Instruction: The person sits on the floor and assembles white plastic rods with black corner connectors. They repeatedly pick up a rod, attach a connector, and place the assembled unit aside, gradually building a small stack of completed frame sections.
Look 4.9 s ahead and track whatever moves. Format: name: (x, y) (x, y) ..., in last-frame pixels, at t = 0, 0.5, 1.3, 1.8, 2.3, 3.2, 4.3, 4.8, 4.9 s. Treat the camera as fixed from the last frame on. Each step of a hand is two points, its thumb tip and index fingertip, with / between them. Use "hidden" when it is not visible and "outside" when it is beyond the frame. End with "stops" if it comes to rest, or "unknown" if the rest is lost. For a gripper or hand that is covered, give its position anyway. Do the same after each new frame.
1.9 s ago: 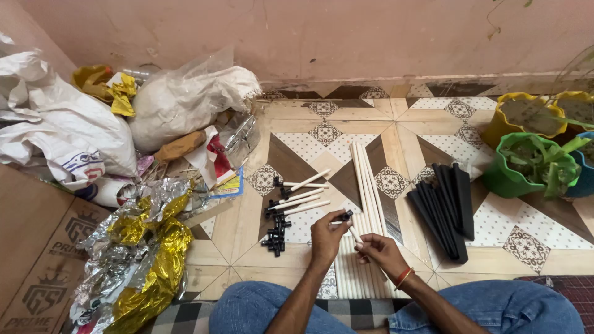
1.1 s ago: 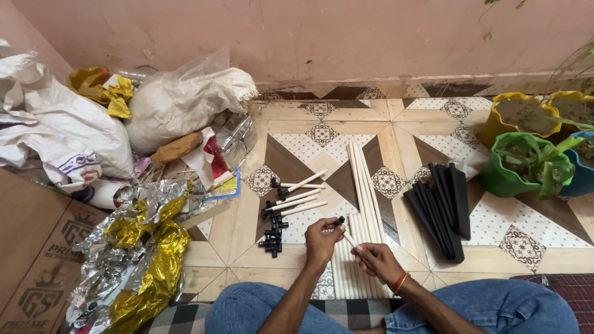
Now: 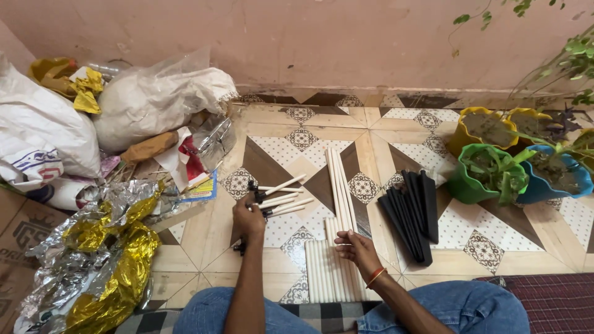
white plastic rod: (310, 271) (310, 271) (310, 271) (310, 271) (313, 270) (344, 254) (346, 247) (346, 254) (346, 254)
black corner connector: hidden hidden (327, 233) (339, 235) (339, 237) (330, 238) (334, 220) stops
left hand: (253, 202)/(248, 194) (256, 227)/(256, 222) (319, 236)/(320, 228) (303, 241)/(311, 233) (311, 241)/(312, 231) (345, 246)/(342, 234) (331, 222)/(333, 211) (327, 219)/(331, 210) (327, 218)/(331, 210)
right hand: (350, 233)/(338, 237) (354, 231)/(337, 238) (336, 245)/(333, 232) (343, 240)/(339, 232) (342, 239)/(338, 233) (343, 243)/(336, 238) (347, 235)/(337, 232) (345, 238)/(336, 235) (344, 239)/(335, 237)

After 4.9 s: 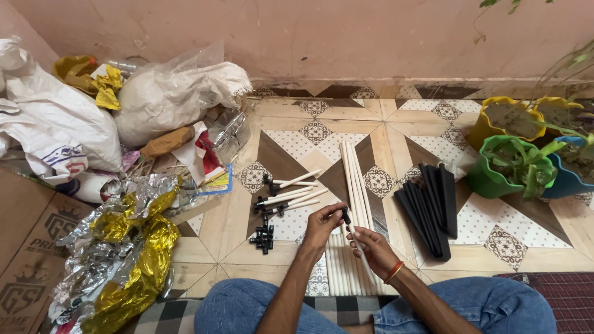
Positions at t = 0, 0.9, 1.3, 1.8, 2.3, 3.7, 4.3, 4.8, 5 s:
white plastic rod: (360, 249) (361, 255) (362, 252) (351, 234) (358, 239) (298, 198) stops
black corner connector: (344, 215) (346, 220) (344, 218) (335, 212) (337, 211) (262, 206) stops
black corner connector: hidden hidden hidden hidden hidden hidden (298, 219) (357, 236) (356, 236)
left hand: (341, 213)/(345, 205) (347, 219)/(349, 210) (346, 218)/(347, 208) (332, 210)/(334, 203) (335, 209)/(338, 204) (272, 221)/(268, 216) (300, 226)/(297, 224) (335, 239)/(335, 225) (323, 238)/(331, 230)

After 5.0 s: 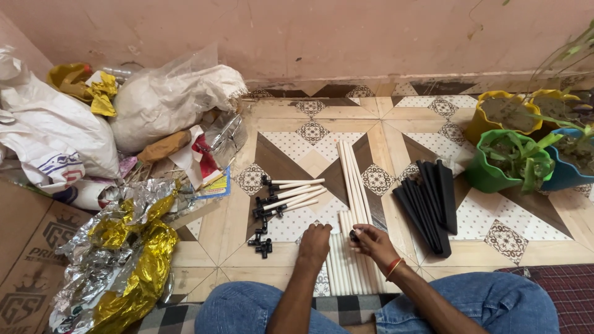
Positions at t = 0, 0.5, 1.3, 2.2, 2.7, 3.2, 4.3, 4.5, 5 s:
white plastic rod: (330, 267) (360, 260) (364, 240) (359, 245) (360, 245) (360, 242) (356, 231) (360, 234) (306, 194)
black corner connector: (355, 235) (352, 231) (349, 227) (338, 213) (339, 214) (342, 215) (341, 211) (341, 209) (274, 200)
left hand: (322, 238)/(329, 230) (343, 228)/(342, 220) (355, 235)/(353, 223) (333, 208)/(335, 208) (336, 209)/(338, 206) (341, 210)/(341, 207) (339, 206)/(340, 201) (338, 206)/(340, 201) (274, 191)/(274, 189)
right hand: (359, 234)/(354, 230) (359, 233)/(352, 233) (366, 222)/(349, 231) (354, 236)/(349, 229) (351, 240)/(352, 232) (354, 236)/(353, 230) (360, 229)/(358, 243) (363, 229)/(367, 245) (377, 218)/(364, 221)

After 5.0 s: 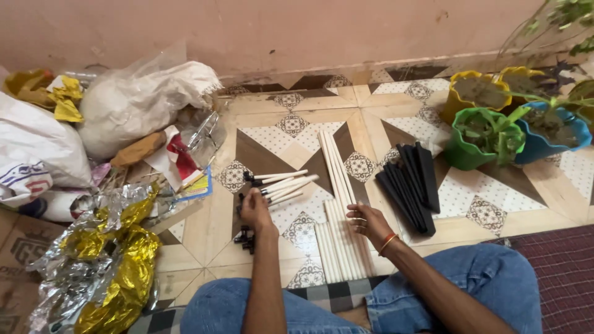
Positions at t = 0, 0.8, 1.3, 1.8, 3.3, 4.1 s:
black corner connector: (257, 198) (250, 199) (244, 210) hidden hidden hidden
white plastic rod: (321, 254) (321, 254) (321, 254) (321, 254) (348, 244) (352, 236)
black corner connector: hidden hidden hidden (307, 219) (342, 218) (327, 203)
left hand: (257, 188)/(256, 187) (248, 190)/(243, 184) (256, 224)/(254, 221) (299, 221)/(303, 213) (335, 218)/(331, 202) (326, 205)/(326, 199)
right hand: (360, 205)/(348, 210) (360, 207)/(348, 212) (357, 210)/(346, 214) (351, 213)/(344, 214) (349, 216)/(339, 218) (350, 212)/(335, 218)

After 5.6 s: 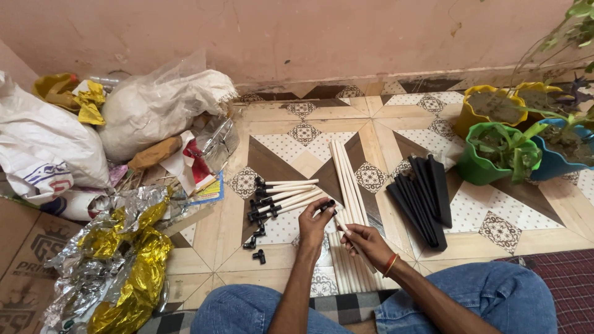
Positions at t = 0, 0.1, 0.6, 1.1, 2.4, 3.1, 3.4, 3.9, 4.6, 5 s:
white plastic rod: (351, 239) (351, 239) (351, 237) (352, 236) (342, 229) (290, 202) stops
black corner connector: (329, 205) (328, 205) (328, 204) (331, 209) (320, 213) (258, 207) stops
left hand: (332, 209)/(328, 200) (332, 209)/(329, 199) (332, 209)/(329, 201) (337, 212)/(333, 204) (323, 212)/(320, 205) (263, 203)/(257, 203) (262, 200)/(254, 198) (265, 231)/(254, 226) (326, 236)/(327, 236) (331, 234)/(331, 233)
right hand: (348, 233)/(339, 231) (349, 233)/(339, 229) (347, 237)/(345, 227) (346, 237)/(346, 230) (351, 237)/(349, 241) (375, 212)/(359, 218) (372, 213)/(356, 220) (370, 215)/(355, 221) (362, 220)/(352, 224) (359, 223)/(351, 225)

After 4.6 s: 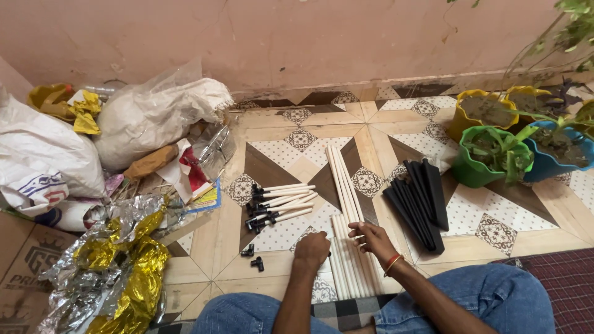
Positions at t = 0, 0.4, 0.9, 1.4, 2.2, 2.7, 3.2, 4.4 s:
white plastic rod: (334, 271) (335, 270) (340, 260) (349, 255) (350, 245) (351, 242) (344, 236) (322, 223)
black corner connector: (329, 253) (333, 248) (331, 226) (329, 217) (330, 221) (335, 219) (321, 215) (287, 212)
left hand: (324, 240)/(324, 240) (328, 238)/(328, 237) (328, 216)/(340, 216) (323, 210)/(331, 209) (332, 216)/(330, 208) (332, 214)/(337, 207) (324, 211)/(321, 204) (295, 210)/(293, 204)
right hand: (360, 224)/(350, 228) (357, 227)/(349, 229) (342, 245)/(340, 249) (345, 235)/(338, 238) (346, 238)/(341, 238) (352, 233)/(343, 242) (344, 236)/(338, 236) (352, 230)/(345, 225)

